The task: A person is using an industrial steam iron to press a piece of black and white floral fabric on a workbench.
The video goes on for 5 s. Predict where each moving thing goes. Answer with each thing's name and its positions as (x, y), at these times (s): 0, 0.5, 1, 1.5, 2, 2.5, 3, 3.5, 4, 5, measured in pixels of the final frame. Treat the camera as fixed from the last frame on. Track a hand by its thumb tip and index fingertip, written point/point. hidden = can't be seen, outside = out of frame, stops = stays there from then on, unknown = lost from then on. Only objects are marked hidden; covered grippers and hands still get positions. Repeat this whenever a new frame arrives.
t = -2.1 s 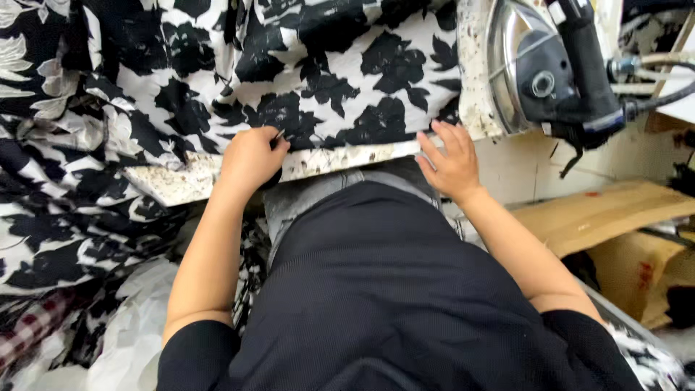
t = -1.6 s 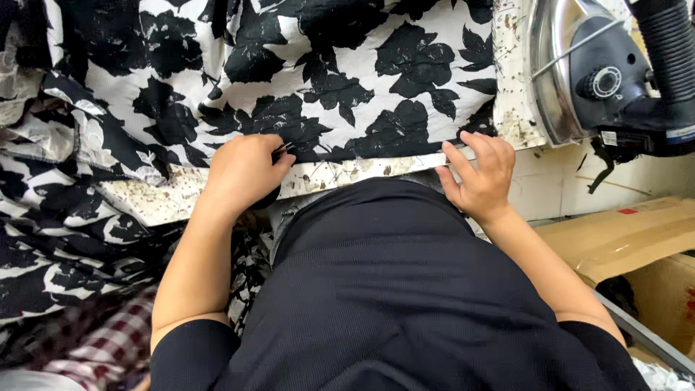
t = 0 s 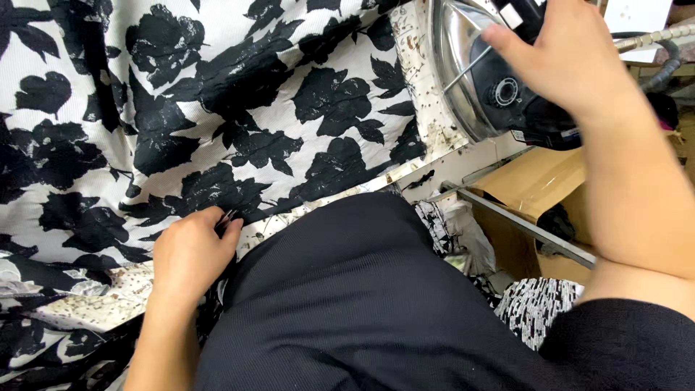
steam iron with black handle: (513, 78) (514, 79) (487, 80) (529, 71) (529, 71) (523, 73) (491, 150) (408, 158) (349, 174) (385, 140)
small black thread snips: (225, 222) (226, 223) (217, 222) (219, 213) (216, 213) (221, 216) (218, 211) (215, 214) (208, 217) (132, 286)
left hand: (237, 224)/(216, 242) (237, 225)/(215, 242) (231, 225)/(212, 242) (238, 220)/(223, 228) (241, 223)/(226, 230) (239, 220)/(226, 238) (232, 224)/(224, 229) (225, 223)/(221, 230) (224, 230)/(214, 233) (151, 264)/(148, 273)
right hand: (492, 32)/outside (498, 53)/(535, 5) (481, 53)/(551, 55) (384, 198)/(394, 148) (401, 204)/(407, 154) (516, 31)/outside (449, 191)/(465, 146) (362, 223)/(374, 182) (298, 270)/(310, 205) (321, 239)/(331, 178)

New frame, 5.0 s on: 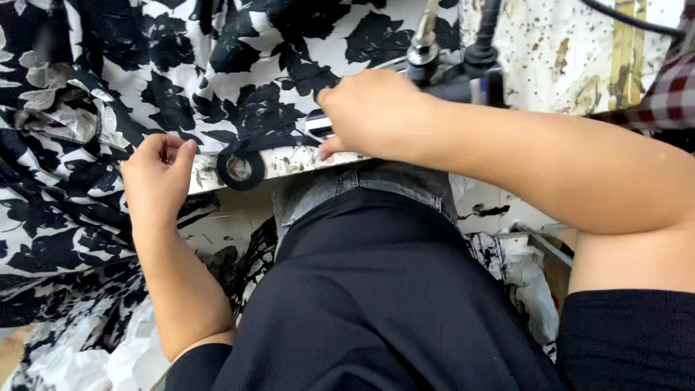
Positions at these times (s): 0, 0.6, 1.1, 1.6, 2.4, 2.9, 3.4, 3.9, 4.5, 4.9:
steam iron with black handle: (418, 103) (517, 85) (535, 68) (558, 49) stops
roll of black tape: (240, 168) (242, 166) (234, 170) (230, 165) (234, 166) (209, 161) stops
small black thread snips: (170, 154) (227, 153) (240, 187) (253, 176) (236, 171) (226, 168) (262, 122) (302, 70) (261, 86) (223, 149)
left hand: (189, 143)/(186, 152) (247, 155)/(226, 143) (250, 190)/(240, 185) (264, 180)/(251, 169) (256, 177)/(224, 173) (234, 178)/(214, 165) (310, 115)/(321, 86) (297, 73)/(305, 31) (261, 78)/(265, 60) (234, 147)/(221, 142)
right hand: (319, 162)/(346, 112) (425, 114)/(451, 71) unknown

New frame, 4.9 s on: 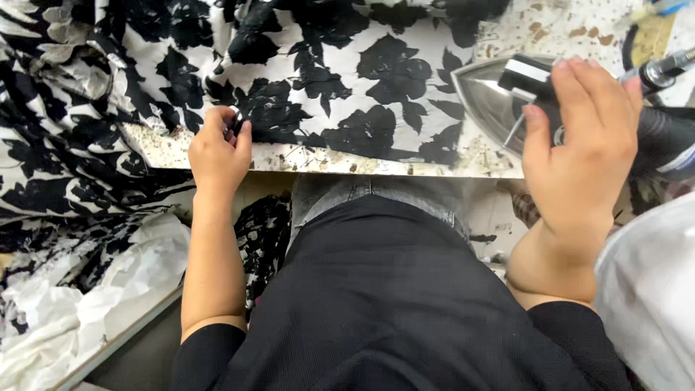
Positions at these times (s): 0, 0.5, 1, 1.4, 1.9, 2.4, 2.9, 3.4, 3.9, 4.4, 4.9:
small black thread snips: (235, 125) (215, 143) (231, 156) (246, 145) (242, 142) (237, 145) (272, 160) (283, 148) (300, 150) (257, 143) (303, 23)
black and white floral fabric piece: (277, 65) (277, 65) (277, 65) (277, 65) (277, 65) (277, 65) (277, 65) (277, 65) (277, 65) (277, 65) outside
left hand: (245, 126)/(234, 118) (226, 147)/(212, 137) (243, 167)/(230, 143) (248, 155)/(245, 122) (242, 151)/(241, 117) (237, 151)/(237, 117) (281, 169)/(273, 152) (291, 149)/(283, 137) (304, 152)/(306, 143) (268, 150)/(267, 138) (305, 43)/(320, 20)
right hand: (532, 103)/(554, 71) (524, 96)/(551, 69) (303, 130)/(308, 128) (328, 147)/(319, 131) (363, 165)/(362, 140) (351, 143)/(352, 137) (272, 126)/(276, 119) (270, 124)/(273, 122) (271, 125)/(273, 125) (342, 142)/(348, 111) (294, 49)/(308, 39)

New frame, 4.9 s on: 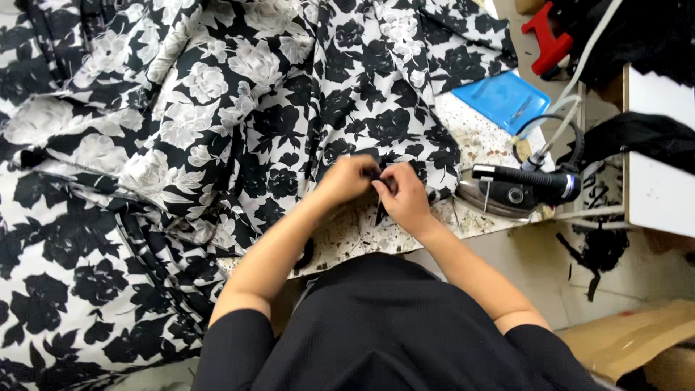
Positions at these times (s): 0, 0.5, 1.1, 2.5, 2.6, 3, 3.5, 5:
black and white floral fabric piece: (315, 109) (240, 89) (253, 58) (308, 127) (307, 130) (311, 145) (311, 145) (289, 172)
left hand: (371, 181)/(379, 170) (37, 163)/(32, 158) (226, 164)/(217, 157) (244, 201)/(242, 196) (262, 204)/(261, 187) (332, 192)/(333, 174) (343, 209)/(342, 187) (338, 217)/(331, 205)
right hand: (376, 183)/(384, 177) (389, 170)/(394, 157) (356, 132)/(360, 113) (383, 196)/(395, 174) (389, 197)/(401, 176) (390, 219)/(400, 189) (408, 228)/(412, 200) (422, 234)/(428, 209)

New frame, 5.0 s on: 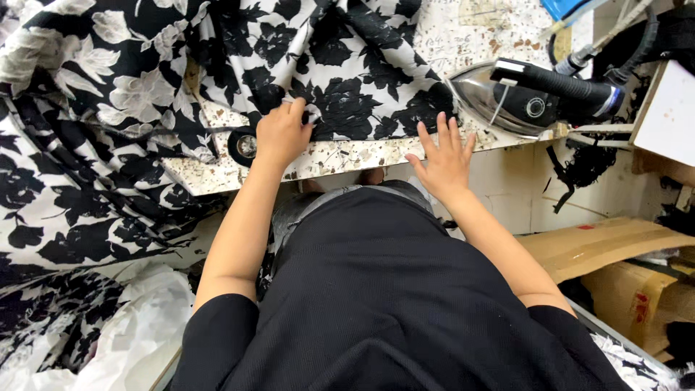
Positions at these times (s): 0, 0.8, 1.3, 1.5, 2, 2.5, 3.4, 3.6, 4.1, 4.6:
roll of black tape: (245, 146) (248, 148) (278, 205) (280, 215) (296, 225) (232, 184) (279, 140) (264, 137) (230, 172) (223, 137)
small black thread snips: hidden (262, 166) (262, 219) (261, 230) (276, 233) (220, 192) (267, 146) (252, 146) (200, 161) (189, 135)
black and white floral fabric piece: (233, 65) (201, 67) stops
left hand: (309, 126)/(300, 111) (265, 177)/(254, 159) (276, 228)/(282, 210) (276, 239)/(278, 225) (285, 250)/(274, 239) (237, 208)/(236, 194) (284, 158)/(279, 141) (273, 155)/(263, 137) (229, 180)/(220, 133) (216, 151)/(206, 105)
right hand: (407, 154)/(418, 125) (362, 153)/(366, 124) (270, 179)/(246, 178) (275, 164)/(256, 163) (236, 154)/(236, 158) (370, 196)/(373, 198) (327, 163)/(314, 136) (293, 168)/(293, 161) (339, 162)/(338, 168) (386, 133)/(375, 119)

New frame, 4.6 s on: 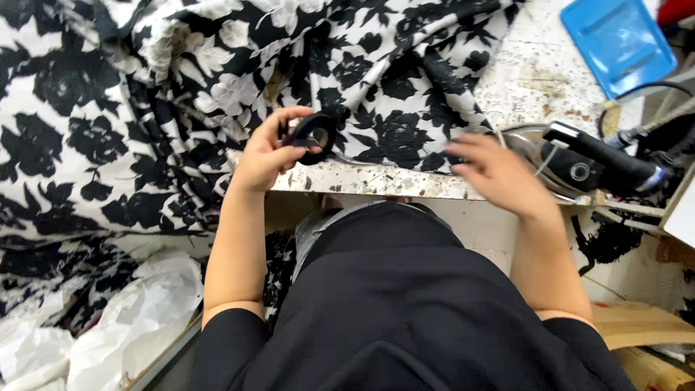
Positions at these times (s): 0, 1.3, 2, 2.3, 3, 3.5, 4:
roll of black tape: (313, 138) outside (532, 59) (545, 64) outside outside outside
small black thread snips: (285, 130) (102, 205) (268, 118) (367, 66) (369, 139) (505, 135) hidden
left hand: (304, 149)/(305, 108) (143, 206)/(143, 189) (444, 77)/(446, 73) (392, 83)/(399, 81) (385, 171)/(388, 158) (516, 160)/(534, 138) outside
right hand: (457, 164)/(449, 150) outside (519, 57)/(536, 55) (545, 63)/(556, 62) outside outside outside

